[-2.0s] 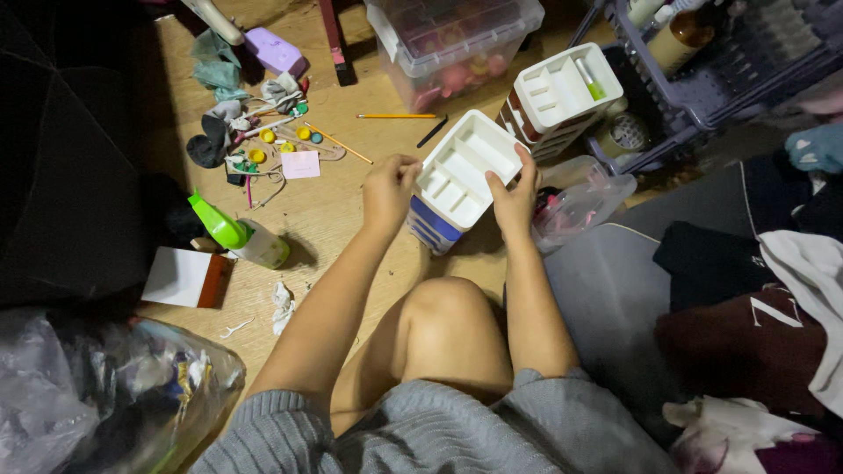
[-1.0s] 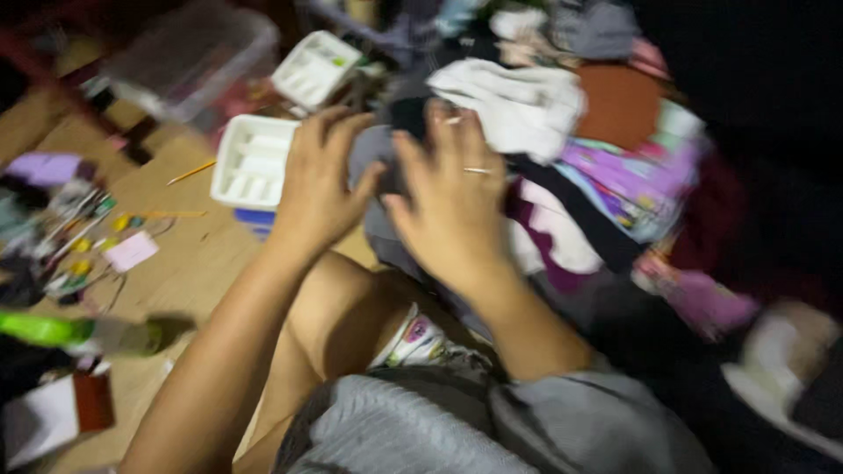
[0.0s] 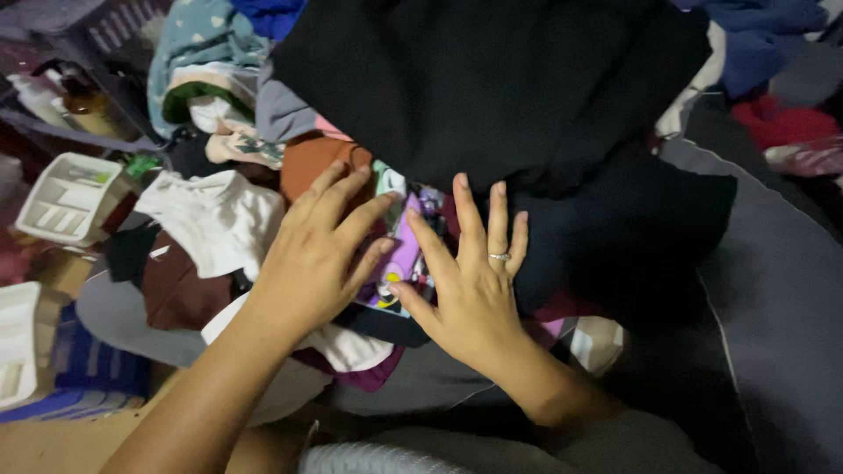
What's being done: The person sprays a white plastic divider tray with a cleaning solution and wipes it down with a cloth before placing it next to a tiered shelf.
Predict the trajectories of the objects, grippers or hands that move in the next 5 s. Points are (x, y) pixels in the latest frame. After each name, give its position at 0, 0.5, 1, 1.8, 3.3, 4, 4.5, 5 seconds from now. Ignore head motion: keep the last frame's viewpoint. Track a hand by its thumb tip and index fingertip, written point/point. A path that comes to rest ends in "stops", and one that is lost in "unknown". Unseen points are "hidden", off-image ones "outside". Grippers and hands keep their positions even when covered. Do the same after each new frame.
left hand: (392, 247)/(389, 199) (373, 257)/(386, 202) (353, 256)/(363, 218) (292, 233)/(259, 197) outside outside outside outside
right hand: (395, 287)/(416, 215) (386, 286)/(403, 220) (369, 238)/(368, 190) (342, 256)/(348, 212) outside (46, 281)/(32, 212) (35, 283)/(26, 225) (36, 277)/(38, 227)

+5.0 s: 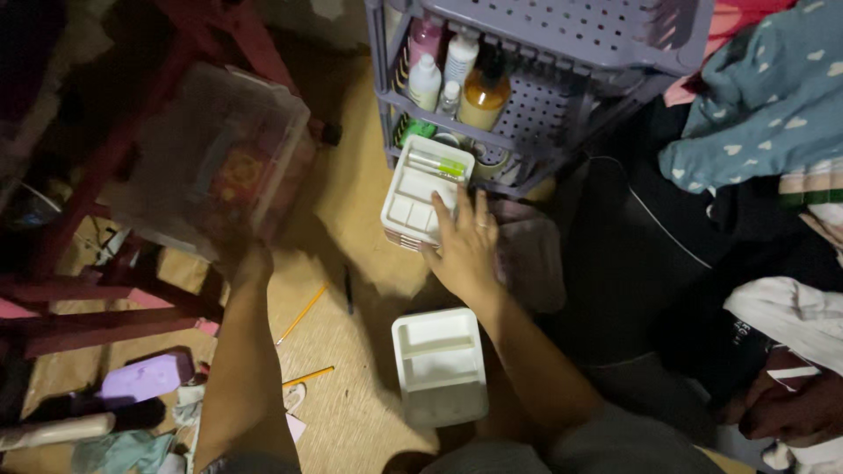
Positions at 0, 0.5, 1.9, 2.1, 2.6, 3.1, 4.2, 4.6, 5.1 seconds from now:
white divider tray: (439, 366) (439, 366) (439, 366) (439, 366) (439, 366) (439, 366) (439, 366) (478, 352) (465, 347)
blue mini drawer unit: (415, 331) (415, 331) (415, 331) (415, 331) (415, 331) (415, 331) (415, 331) (420, 326) (406, 347)
brown drawer organizer with white top: (425, 194) (425, 194) (425, 194) (425, 194) (425, 194) (425, 194) (426, 193) (447, 188) (429, 193)
large clear lidded storage box: (213, 161) (187, 174) (179, 132) (174, 129) (176, 128) (230, 140) (312, 280) stops
small white eraser-like piece: hidden hidden hidden hidden hidden (314, 187) (258, 398) stops
left hand: (251, 229)/(224, 192) (256, 208)/(237, 169) (230, 212)/(218, 177) (230, 212)/(219, 176) (232, 206)/(218, 175) (286, 183)/(266, 159) (422, 347)/(389, 310) (461, 362)/(452, 345) (417, 349)/(405, 332)
right hand: (422, 247)/(435, 193) (331, 223)/(333, 174) (283, 169)/(285, 169) (277, 170)/(281, 171) (279, 163)/(287, 162) (323, 183)/(323, 189) (435, 239)/(435, 215) (454, 215)/(447, 213) (451, 223)/(435, 221)

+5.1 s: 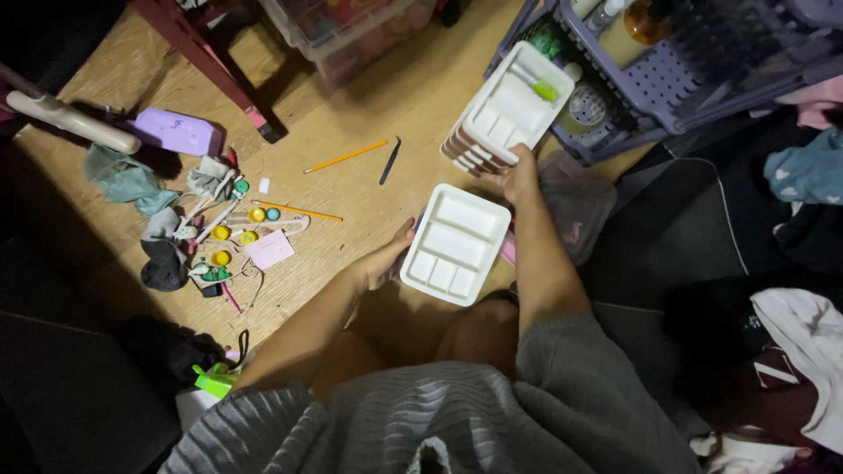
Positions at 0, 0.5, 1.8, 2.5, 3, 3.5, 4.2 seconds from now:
white divider tray: (456, 244) (464, 243) (280, 80) outside (291, 71) (330, 198) (248, 257)
blue mini drawer unit: (411, 244) (422, 233) (340, 165) (322, 102) (372, 141) (383, 231) (317, 267)
brown drawer organizer with white top: (508, 109) (486, 124) outside outside (448, 23) (452, 119) (284, 121)
left hand: (415, 230)/(415, 220) (425, 227)/(432, 233) (262, 120)/(286, 125) (212, 46)/(240, 58) (262, 98)/(271, 91) (304, 207)/(303, 195) (229, 274)/(232, 257)
right hand: (513, 147)/(499, 142) (499, 162)/(482, 152) (475, 29)/(447, 10) outside (464, 62)/(438, 46) (469, 155)/(453, 139) (314, 155)/(300, 127)

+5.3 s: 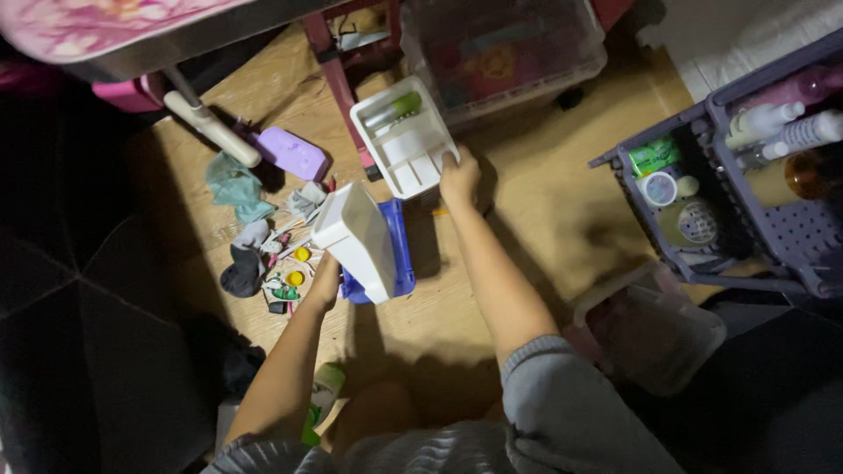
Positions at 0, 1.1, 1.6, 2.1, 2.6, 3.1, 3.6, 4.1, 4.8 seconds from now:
white divider tray: (356, 241) (361, 237) (351, 229) (365, 224) (353, 232) (341, 220) (427, 176) (626, 142) (621, 231)
blue mini drawer unit: (393, 258) (395, 255) (388, 245) (400, 239) (389, 246) (385, 232) (454, 194) (510, 179) (534, 229)
brown drawer organizer with white top: (404, 136) (404, 127) (412, 129) (415, 112) (407, 112) (387, 89) (389, 116) stops
left hand: (338, 243)/(346, 239) (342, 245)/(355, 243) (331, 235)/(339, 228) (346, 231)/(355, 225) (332, 237)/(346, 233) (323, 227)/(341, 225) (406, 193)/(406, 181) (479, 174)/(465, 163) (530, 216)/(518, 205)
right hand: (448, 154)/(449, 145) (397, 189)/(408, 122) (388, 180)/(417, 125) (394, 146)/(426, 105) (423, 160)/(426, 161) (385, 129)/(392, 134) (465, 208)/(485, 168) (687, 171)/(652, 143) (666, 237)/(657, 212)

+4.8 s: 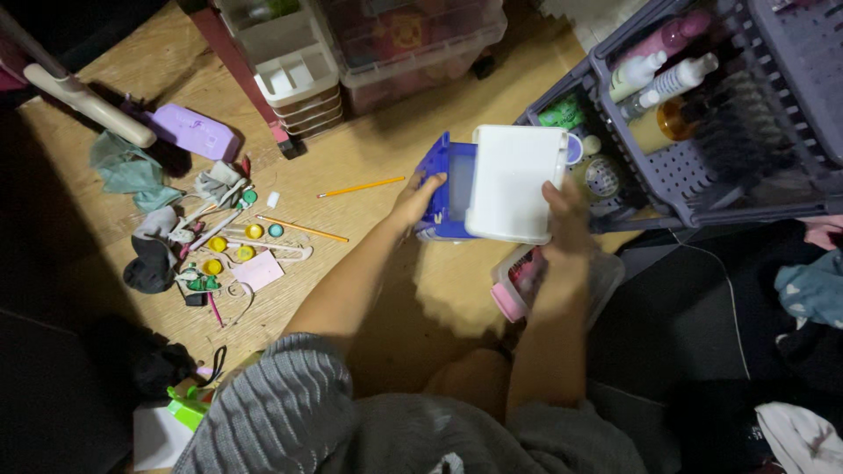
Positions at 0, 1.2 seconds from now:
blue mini drawer unit: (447, 191) (452, 216)
left hand: (441, 176)/(432, 171) (448, 184)/(446, 159)
right hand: (551, 183)/(544, 164) (471, 205)/(475, 173)

